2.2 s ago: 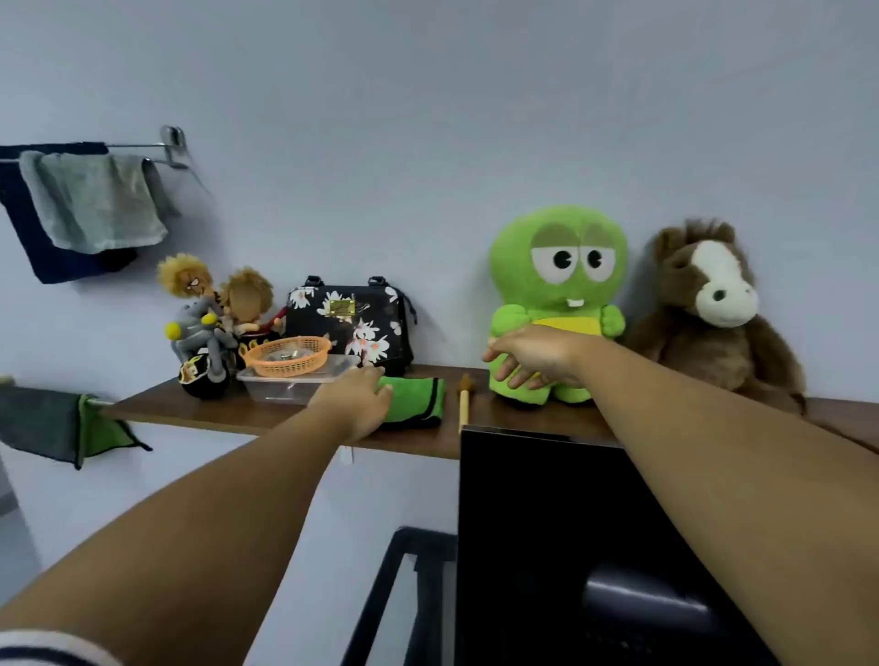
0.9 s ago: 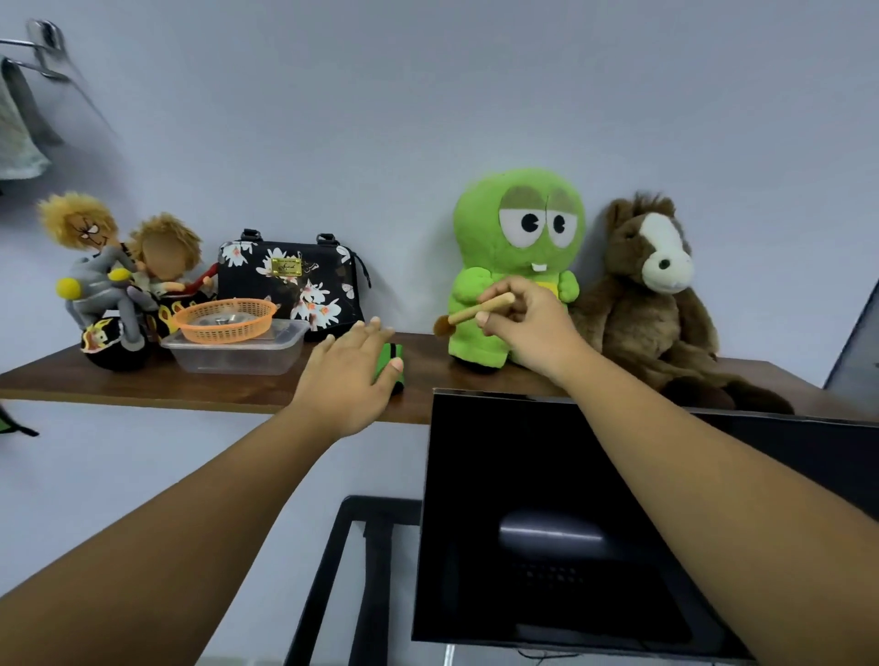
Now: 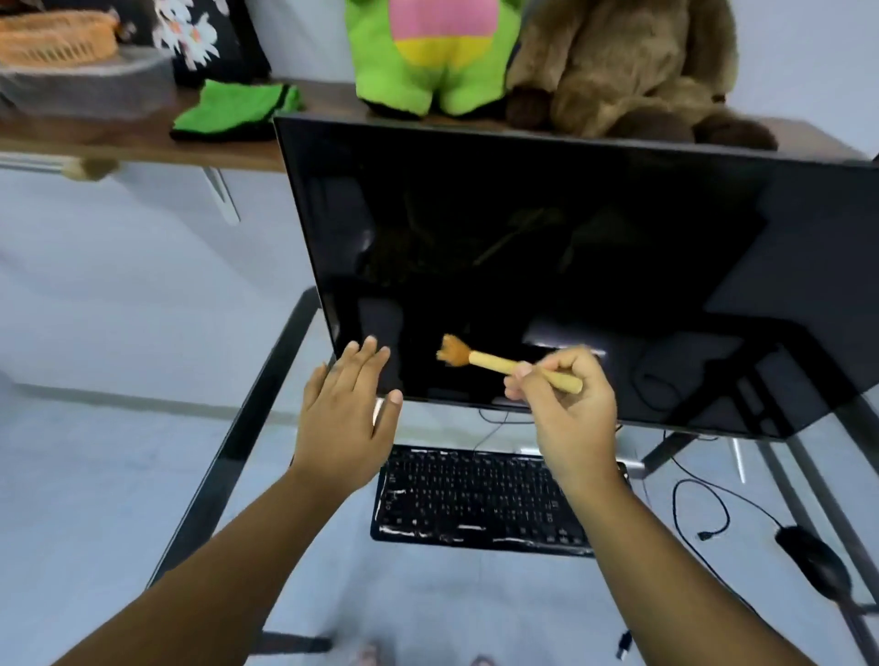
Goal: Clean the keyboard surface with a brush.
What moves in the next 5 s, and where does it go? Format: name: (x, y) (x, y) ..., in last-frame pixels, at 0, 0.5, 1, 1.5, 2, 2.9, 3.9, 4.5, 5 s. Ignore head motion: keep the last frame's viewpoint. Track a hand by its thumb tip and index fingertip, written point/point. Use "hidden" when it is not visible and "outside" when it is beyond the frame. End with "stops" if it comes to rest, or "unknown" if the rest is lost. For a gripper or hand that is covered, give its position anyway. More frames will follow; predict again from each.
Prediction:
small wooden-handled brush: (508, 367) (456, 456) (426, 467) (432, 478) (455, 480) (546, 484) (637, 501) (619, 510) (613, 497)
left hand: (394, 391)/(386, 349) (394, 488)/(371, 449) (394, 532)/(367, 465) (389, 527)/(366, 467) (397, 504)/(370, 455) (463, 505)/(435, 455) (541, 533)/(511, 476) (540, 529)/(505, 473) (506, 532)/(471, 472)
right hand: (523, 366)/(537, 377) (463, 461)/(456, 454) (428, 479)/(427, 468) (437, 489)/(436, 480) (465, 490)/(459, 480) (551, 495)/(547, 485) (643, 516)/(637, 506) (635, 525)/(625, 511) (616, 508)/(617, 498)

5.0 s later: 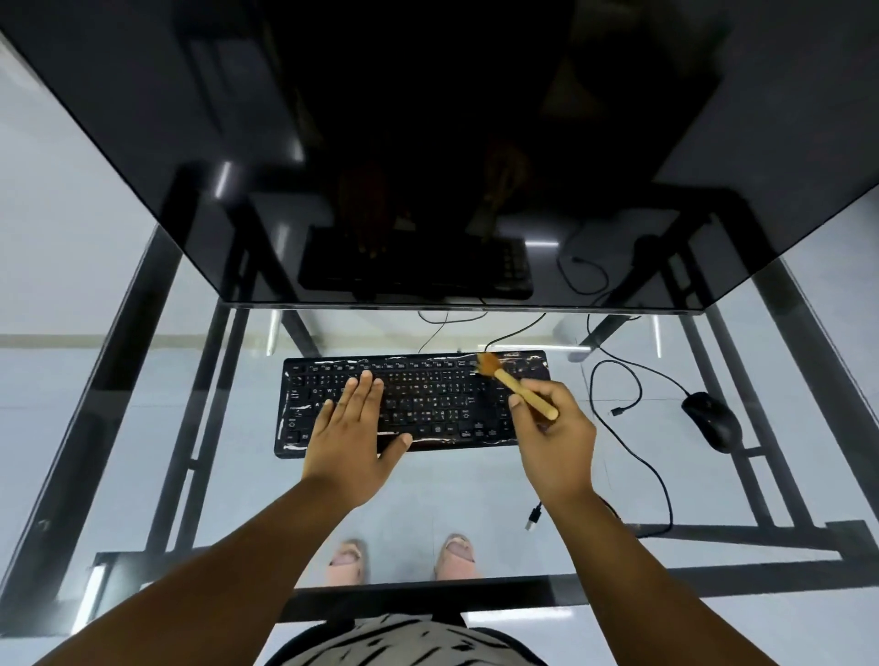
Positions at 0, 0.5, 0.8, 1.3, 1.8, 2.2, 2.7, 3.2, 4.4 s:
small wooden-handled brush: (516, 386) (345, 385) (346, 389) (344, 405) (320, 428) (303, 437) (363, 425) (385, 394) (406, 423)
left hand: (406, 433)/(374, 377) (302, 454)/(252, 392) (290, 482)/(248, 403) (287, 488)/(250, 408) (287, 486)/(250, 407) (288, 487)/(251, 408) (286, 487)/(251, 406) (312, 461)/(288, 396) (336, 465)/(296, 401)
right hand: (519, 397)/(520, 386) (350, 388)/(348, 389) (352, 382)/(354, 395) (350, 401)/(353, 412) (330, 427)/(332, 434) (313, 436)/(317, 443) (367, 427)/(368, 434) (385, 401)/(388, 405) (411, 432)/(411, 432)

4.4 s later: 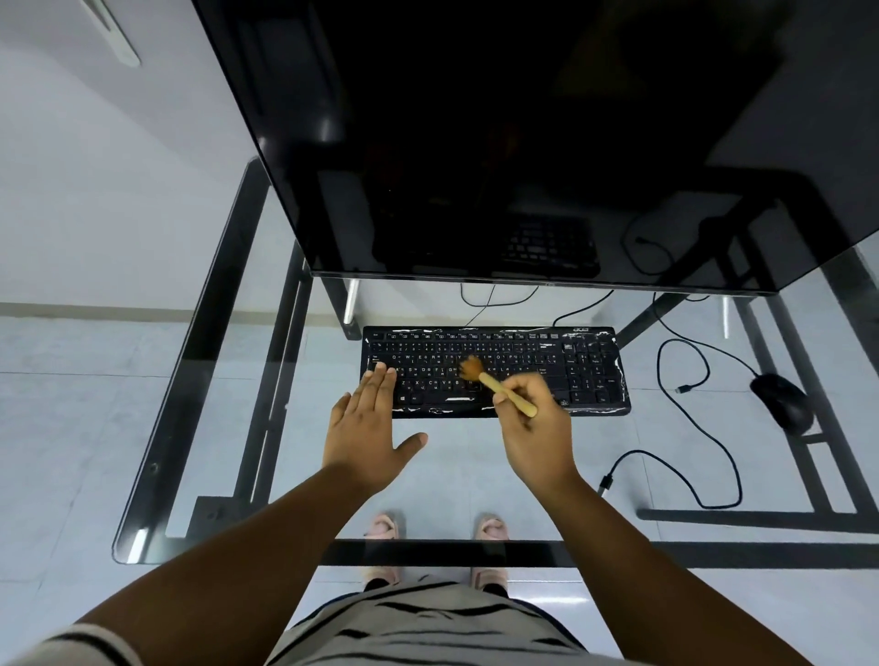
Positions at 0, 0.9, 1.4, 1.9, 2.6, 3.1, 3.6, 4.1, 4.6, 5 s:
small wooden-handled brush: (497, 387) (482, 371) (530, 376) (582, 378) (540, 401) (594, 400) (627, 403) (642, 421) (639, 392) (663, 378)
left hand: (425, 425)/(386, 364) (442, 423)/(416, 366) (462, 415)/(429, 360) (490, 421)/(461, 362) (486, 440)/(448, 362) (488, 433)/(454, 360) (511, 431)/(491, 358) (540, 437)/(507, 363) (537, 438)/(502, 367) (514, 421)/(482, 363)
right hand: (501, 396)/(503, 395) (481, 381)/(476, 367) (524, 392)/(523, 373) (571, 392)/(573, 377) (536, 420)/(530, 398) (587, 416)/(580, 399) (615, 413)/(610, 399) (628, 428)/(622, 417) (618, 401)/(612, 385) (625, 394)/(622, 374)

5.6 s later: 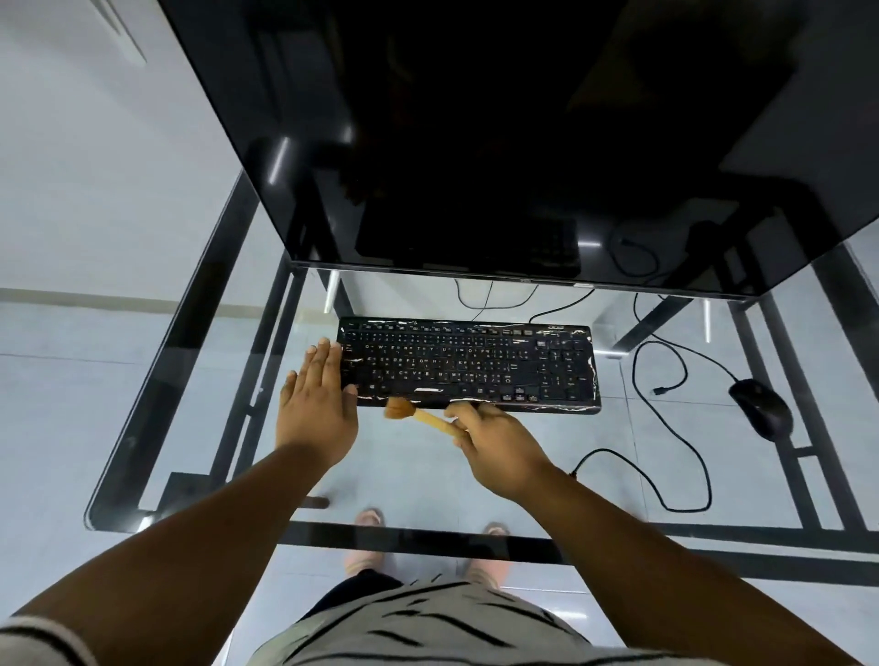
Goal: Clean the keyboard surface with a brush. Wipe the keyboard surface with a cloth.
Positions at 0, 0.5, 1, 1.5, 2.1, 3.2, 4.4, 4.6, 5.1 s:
small wooden-handled brush: (433, 420) (425, 442) (434, 446) stops
green cloth with black trim: hidden hidden outside outside outside outside (444, 290) (440, 315) (436, 324)
left hand: (346, 382)/(332, 343) (339, 379)/(320, 340) (306, 290)/(287, 242) (92, 68)/outside outside outside (339, 315)/(322, 272) (331, 345)/(319, 308) (356, 368)/(328, 321)
right hand: (459, 436)/(449, 416) (450, 447)/(441, 432) (409, 328)/(407, 287) outside outside outside (454, 319)/(438, 283) (443, 344)/(431, 314) (426, 345)/(413, 314)

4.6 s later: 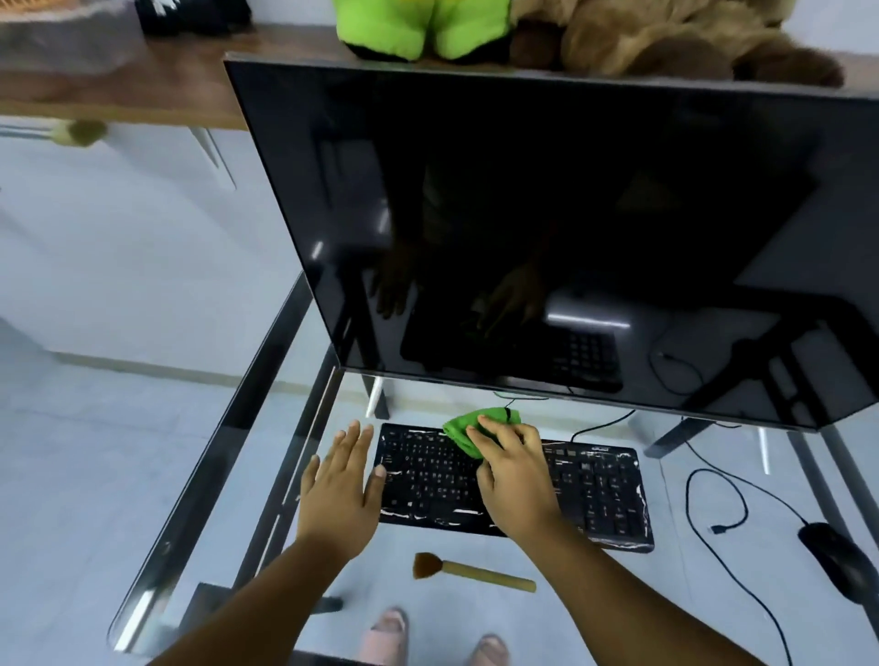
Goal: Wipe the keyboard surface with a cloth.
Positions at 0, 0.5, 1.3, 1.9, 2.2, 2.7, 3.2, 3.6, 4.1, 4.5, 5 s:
green cloth with black trim: (481, 428) (475, 434) (456, 430) (421, 424) (419, 423) (406, 462) (406, 480) (405, 479) (415, 489) (406, 491) (416, 491)
left hand: (377, 468)/(366, 422) (396, 485)/(370, 430) (379, 534)/(368, 439) (367, 533)/(346, 440) (360, 537)/(346, 442) stops
right hand: (485, 466)/(474, 432) (467, 462)/(454, 428) (453, 454)/(431, 420) (424, 459)/(390, 424) (423, 454)/(390, 419) (420, 495)/(375, 475) (425, 504)/(373, 499) (419, 506)/(373, 499) (432, 518)/(383, 515) (415, 542)/(372, 517) (423, 527)/(384, 521)

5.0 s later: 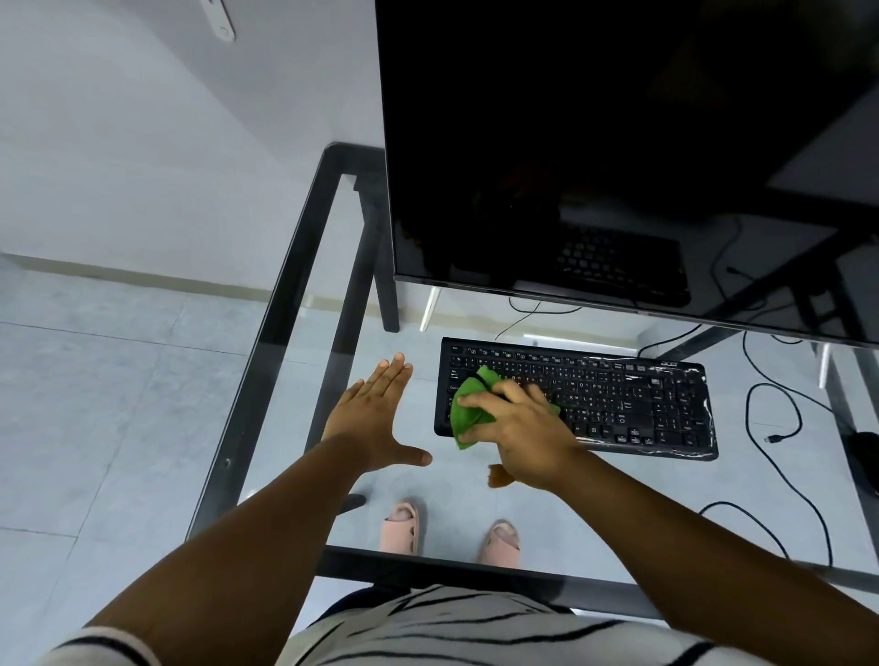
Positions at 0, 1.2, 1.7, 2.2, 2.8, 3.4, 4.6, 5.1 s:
green cloth with black trim: (479, 405) (565, 418) (601, 418) (628, 422) (714, 432) (709, 448) (744, 437) (707, 379)
left hand: (431, 452)/(407, 359) (502, 445)/(475, 377) (519, 425)/(494, 373) (555, 436)/(532, 380) (581, 441)/(559, 382) (605, 450)/(580, 379) (610, 450)/(576, 369) (600, 447)/(563, 352)
right hand: (501, 442)/(459, 436) (599, 453)/(552, 455) (629, 456)/(587, 454) (656, 460)/(614, 456) (735, 465)/(695, 441) (728, 487)/(688, 468) (760, 464)/(727, 442) (728, 414)/(695, 380)

